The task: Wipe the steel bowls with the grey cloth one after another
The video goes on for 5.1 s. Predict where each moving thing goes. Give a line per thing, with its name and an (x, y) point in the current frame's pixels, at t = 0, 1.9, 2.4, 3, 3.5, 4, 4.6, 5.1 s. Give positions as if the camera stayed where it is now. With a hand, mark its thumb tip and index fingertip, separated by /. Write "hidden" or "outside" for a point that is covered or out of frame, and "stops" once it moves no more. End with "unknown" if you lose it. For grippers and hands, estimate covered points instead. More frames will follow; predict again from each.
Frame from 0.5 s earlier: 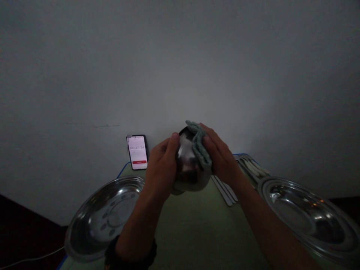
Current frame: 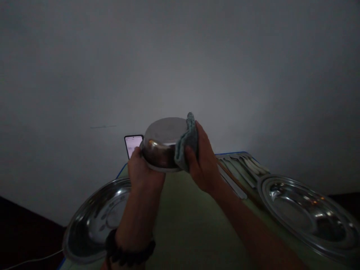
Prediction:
steel bowl with a label: (167, 144) (184, 147) (180, 147) (193, 179) (179, 144) (190, 156) (188, 170) (179, 138)
grey cloth: (187, 143) (222, 148) (215, 151) (218, 146) (215, 149) (224, 143) (217, 143) (212, 148)
left hand: (146, 142)/(154, 131) (148, 136)/(152, 140) (143, 136)/(153, 137) (172, 140)/(173, 157) (139, 132)/(149, 137) (153, 142)/(158, 144) (164, 136)/(168, 152) (146, 144)/(156, 135)
right hand: (186, 149)/(194, 123) (211, 129)/(204, 137) (212, 131)/(203, 136) (207, 140)/(201, 146) (216, 128)/(206, 132) (214, 131)/(206, 138) (207, 134)/(199, 141) (214, 130)/(204, 129)

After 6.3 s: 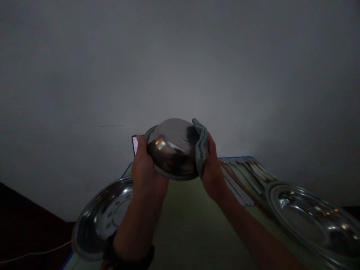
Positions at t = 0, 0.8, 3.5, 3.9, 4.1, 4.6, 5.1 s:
steel bowl with a label: (173, 149) (194, 184) (185, 148) (178, 135) (174, 133) (202, 150) (205, 152)
grey cloth: (201, 146) (203, 150) (218, 157) (201, 166) (193, 183) stops
left hand: (143, 133)/(160, 127) (192, 147)/(185, 173) (151, 141)/(166, 148) (154, 135)/(167, 142) (148, 129)/(157, 147) (192, 155)/(187, 147) (199, 157)/(196, 146)
right hand: (202, 149)/(202, 129) (218, 141)/(197, 131) (212, 145)/(205, 146) (201, 149)/(194, 153) (200, 151)/(201, 162) (224, 150)/(217, 137) (242, 151)/(238, 161)

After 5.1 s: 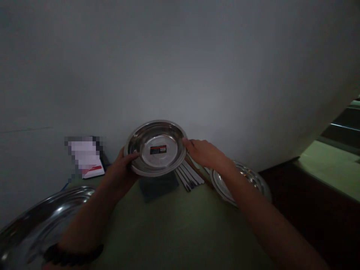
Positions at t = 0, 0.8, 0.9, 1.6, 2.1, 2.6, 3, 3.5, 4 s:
steel bowl with a label: (156, 149) (176, 186) (175, 188) (178, 202) (201, 199) (243, 202) (240, 200) stops
stack of nested steel bowls: (242, 184) (239, 193) (240, 196) (189, 173) (201, 181) (239, 183) stops
steel bowl with a dotted base: (42, 229) (42, 229) (42, 229) (42, 229) (42, 229) (42, 229) (42, 229) (42, 229) (25, 235)
left hand: (143, 154)/(141, 144) (169, 165)/(172, 159) (168, 166)/(170, 162) (155, 159)/(165, 153) (185, 168)/(183, 162) (223, 182)/(220, 170) (181, 192)/(185, 180) (92, 244)/(78, 248) (75, 209)/(57, 222)
right hand: (183, 142)/(186, 152) (242, 178)/(240, 175) (243, 179)/(241, 176) (199, 154)/(198, 154) (205, 163)/(201, 153) (239, 166)/(236, 160) (206, 170)/(202, 162) (145, 205)/(145, 191) unknown

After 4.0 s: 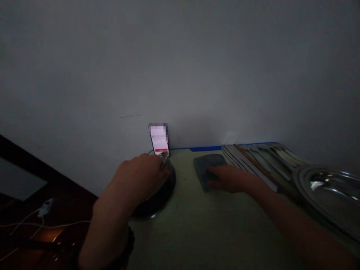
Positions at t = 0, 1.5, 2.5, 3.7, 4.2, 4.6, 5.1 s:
grey cloth: (210, 169) (210, 169) (244, 134) (197, 149) (208, 144) (196, 140) (192, 141)
steel bowl with a dotted base: (150, 180) (188, 170) (218, 214) stops
left hand: (171, 173)/(160, 178) (177, 147)/(176, 148) (210, 164)/(198, 160) (201, 120)/(195, 124) (183, 125)/(177, 115) (184, 122)/(180, 114) (183, 121)/(179, 112)

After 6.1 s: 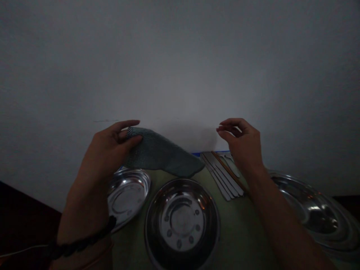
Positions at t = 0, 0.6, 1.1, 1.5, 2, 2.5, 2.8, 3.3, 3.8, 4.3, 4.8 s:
grey cloth: (161, 153) (164, 146) (169, 148) (177, 144) (175, 144) (178, 141) (178, 149) (187, 151) (186, 142) (195, 162) (191, 167)
left hand: (144, 138)/(141, 125) (157, 133)/(153, 121) (141, 129)/(133, 115) (139, 128)/(138, 121) (139, 132)/(136, 122) (130, 126)/(131, 126) (139, 126)/(139, 128) (156, 138)/(156, 140) (180, 155)/(190, 150) (183, 155)/(179, 153) (178, 144)/(173, 142)
right hand: (216, 133)/(219, 128) (183, 154)/(180, 166) (204, 139)/(206, 121) (214, 135)/(217, 116) (215, 144)/(208, 132) (221, 122)/(214, 127) (215, 129)/(213, 137) (216, 129)/(214, 132) (180, 148)/(185, 141) (193, 150)/(189, 148) (203, 129)/(188, 146)

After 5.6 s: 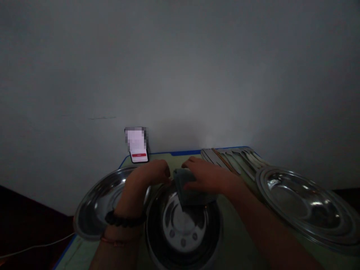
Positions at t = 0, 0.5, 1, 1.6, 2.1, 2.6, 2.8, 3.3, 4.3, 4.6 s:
grey cloth: (190, 190) (189, 167) (198, 137) (207, 143) (194, 156) (196, 136) (197, 137) (193, 148) (195, 151) (196, 145)
steel bowl with a dotted base: (183, 224) (189, 206) (177, 163) (180, 143) (183, 181) (184, 169) (183, 163) (187, 183) (182, 174) (187, 178)
left hand: (169, 183)/(168, 187) (182, 164)/(178, 166) (171, 144)/(176, 147) (168, 140)/(167, 140) (178, 155)/(175, 165) unknown
right hand: (187, 193)/(185, 178) (193, 171)/(192, 164) (194, 141)/(195, 141) (199, 145)/(198, 142) (194, 149)/(187, 139) (195, 144)/(199, 136) (196, 145)/(198, 132) (193, 153)/(194, 150) (193, 154)/(186, 138) (197, 153)/(194, 150)

